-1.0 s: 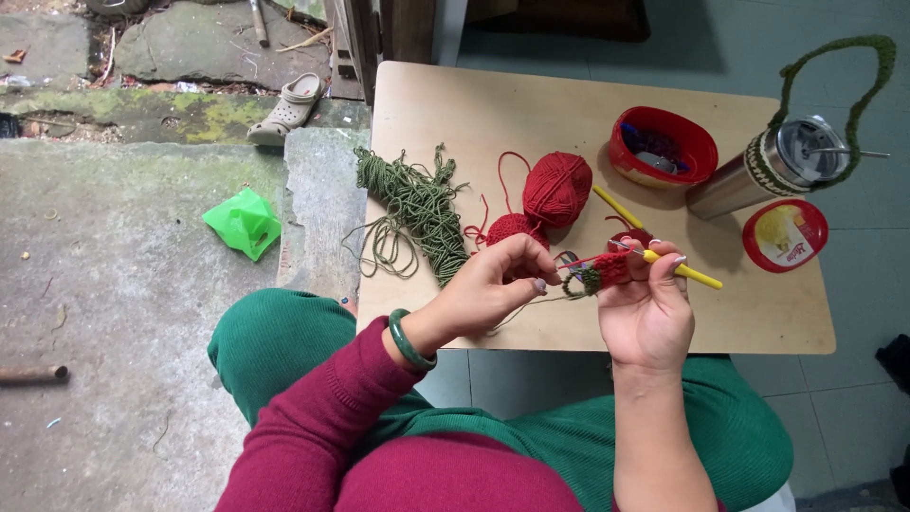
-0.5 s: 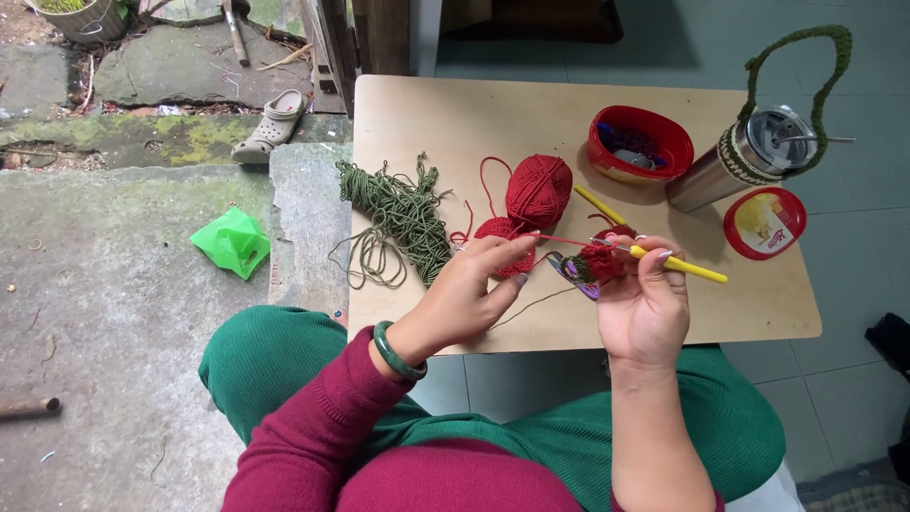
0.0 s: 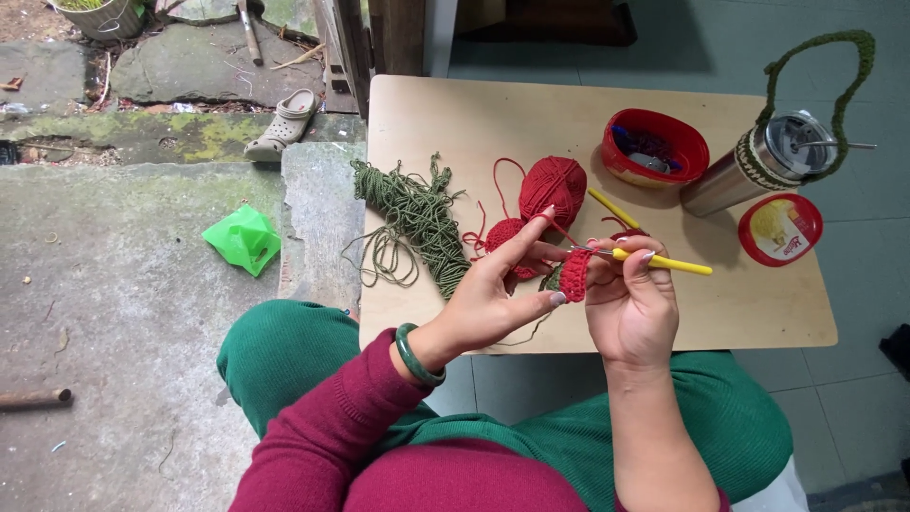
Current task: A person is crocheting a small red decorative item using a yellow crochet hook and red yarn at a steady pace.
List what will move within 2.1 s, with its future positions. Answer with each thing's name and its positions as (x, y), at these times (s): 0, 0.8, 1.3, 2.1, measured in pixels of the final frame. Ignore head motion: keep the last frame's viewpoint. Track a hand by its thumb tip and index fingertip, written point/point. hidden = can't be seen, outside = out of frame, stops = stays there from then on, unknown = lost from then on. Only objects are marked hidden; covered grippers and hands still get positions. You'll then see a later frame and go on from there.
yellow crochet hook: (653, 260) (643, 275) (639, 278) (623, 280)
red and green crochet piece: (573, 274) (553, 284) (547, 284) (562, 282)
left hand: (564, 299)/(553, 208) (557, 304)/(543, 213) (555, 313)/(538, 214) (561, 320)/(528, 200)
right hand: (649, 251)/(630, 246) (627, 267)/(611, 260) (622, 272)/(608, 262) (606, 275)/(598, 261)

